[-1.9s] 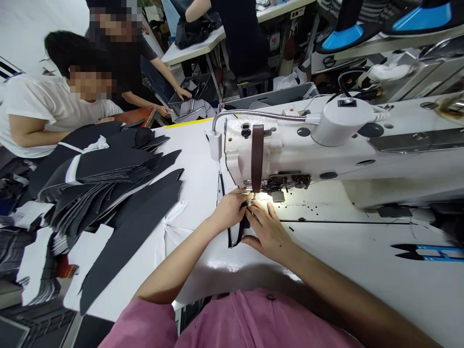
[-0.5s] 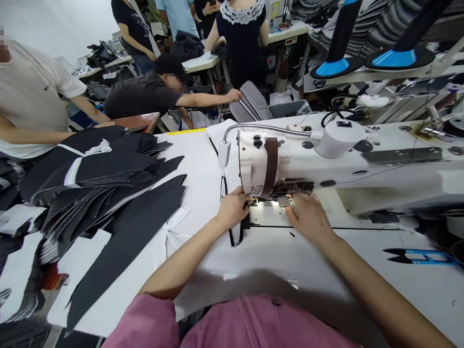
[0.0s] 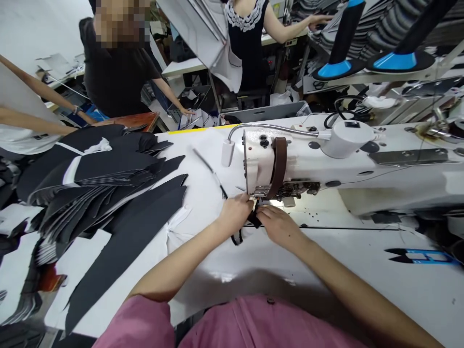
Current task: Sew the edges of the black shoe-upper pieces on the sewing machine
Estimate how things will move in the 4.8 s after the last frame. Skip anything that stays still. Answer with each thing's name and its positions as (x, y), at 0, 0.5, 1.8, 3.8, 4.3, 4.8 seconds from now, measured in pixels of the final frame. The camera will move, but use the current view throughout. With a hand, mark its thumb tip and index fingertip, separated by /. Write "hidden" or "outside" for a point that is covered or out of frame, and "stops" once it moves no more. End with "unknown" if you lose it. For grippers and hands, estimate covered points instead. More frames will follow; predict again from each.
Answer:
white-backed black shoe upper: (228, 179) (209, 185) (229, 185) hidden hidden hidden
right hand: (265, 217)/(254, 218) (273, 218)/(263, 221) (263, 229)/(262, 230) unknown

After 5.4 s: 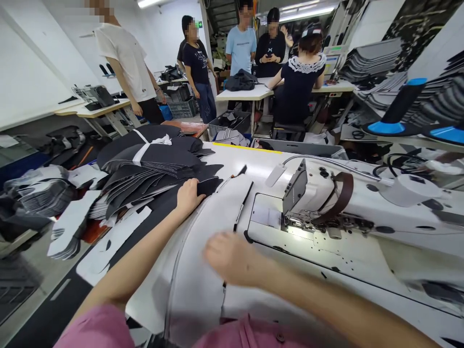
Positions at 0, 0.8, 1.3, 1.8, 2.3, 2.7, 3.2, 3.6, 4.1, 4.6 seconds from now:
white-backed black shoe upper: (207, 251) (197, 243) (212, 260) (239, 287) (243, 287) (248, 289) (243, 292) (241, 293) (237, 287) (242, 279)
curved black fabric panel: (163, 215) (148, 222) (195, 216) (210, 239) (221, 229) (226, 228) (228, 229) (228, 228) (234, 226) (243, 225)
left hand: (204, 193)/(199, 182) (178, 171)/(177, 161) (251, 200)/(257, 197) (260, 237)/(274, 227) (271, 233)/(283, 226) (277, 233)/(289, 229) (283, 235)/(288, 230) (281, 238)/(286, 233) (285, 240)/(283, 236) (289, 242)/(283, 238)
right hand: (208, 258)/(206, 253) (230, 217)/(227, 220) (259, 218)/(257, 219) (275, 264)/(263, 253) (277, 263)/(268, 244) (282, 266)/(273, 246) (286, 266)/(275, 247) (286, 267)/(276, 247) (287, 266)/(282, 266) (284, 265)/(278, 254)

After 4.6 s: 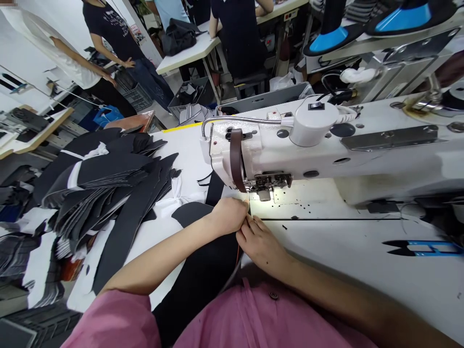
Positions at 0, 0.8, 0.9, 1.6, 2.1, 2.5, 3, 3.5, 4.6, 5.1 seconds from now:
white-backed black shoe upper: (203, 266) (208, 244) (208, 242) (217, 206) (217, 198) (217, 190) (213, 183) (211, 179) (204, 171) hidden
curved black fabric panel: (202, 213) (205, 215) (208, 215) (227, 206) (231, 197) hidden hidden hidden hidden hidden
left hand: (246, 212)/(243, 210) (245, 212)/(243, 207) (244, 211)/(243, 206) (240, 216)/(245, 207) (239, 214)/(245, 205) (240, 204)/(242, 206) (234, 196)/(241, 198) (239, 194)/(237, 199) (192, 191)/(198, 186) (61, 262)/(46, 261)
right hand: (244, 236)/(239, 227) (245, 236)/(241, 223) (246, 233)/(241, 221) (251, 238)/(245, 241) (237, 249)/(242, 224) (236, 250)/(239, 220) (244, 252)/(234, 224) (228, 246)/(225, 209) (230, 226)/(222, 207) unknown

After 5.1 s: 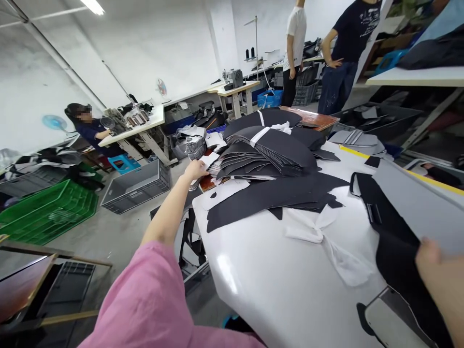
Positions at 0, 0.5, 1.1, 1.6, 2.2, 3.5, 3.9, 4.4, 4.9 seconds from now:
white-backed black shoe upper: hidden hidden (352, 303) outside outside outside outside outside outside
small white fabric piece: (209, 160) (232, 183) (329, 235) (450, 313) (445, 303) outside outside outside outside
left hand: (209, 175)/(205, 166) (223, 193)/(228, 190) (327, 235)/(333, 236) (443, 319)/(457, 318) outside outside outside outside outside

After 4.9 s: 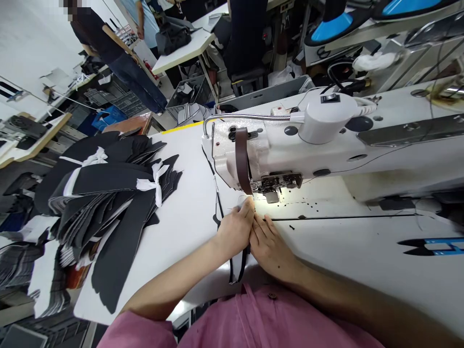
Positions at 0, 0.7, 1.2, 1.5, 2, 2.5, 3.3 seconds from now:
white-backed black shoe upper: (233, 201) (232, 193) (231, 191) (227, 187) (227, 182) (206, 176) (209, 177)
left hand: (247, 222)/(253, 207) (242, 208)/(250, 205) (240, 204)/(250, 201) (242, 203)/(250, 200) (236, 193)/(235, 193) (240, 203)/(244, 204) (246, 213)/(249, 205)
right hand: (254, 238)/(247, 224) (248, 234)/(243, 210) (247, 233)/(244, 209) (251, 226)/(247, 210) (274, 206)/(265, 200) (263, 214)/(254, 218) (259, 215)/(258, 220)

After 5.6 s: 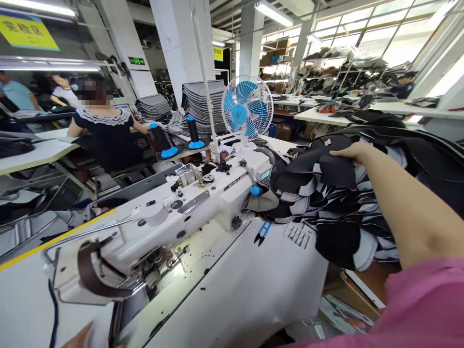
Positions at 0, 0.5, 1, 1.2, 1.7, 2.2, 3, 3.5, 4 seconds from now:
white-backed black shoe upper: hidden (241, 80) outside outside outside outside outside outside outside

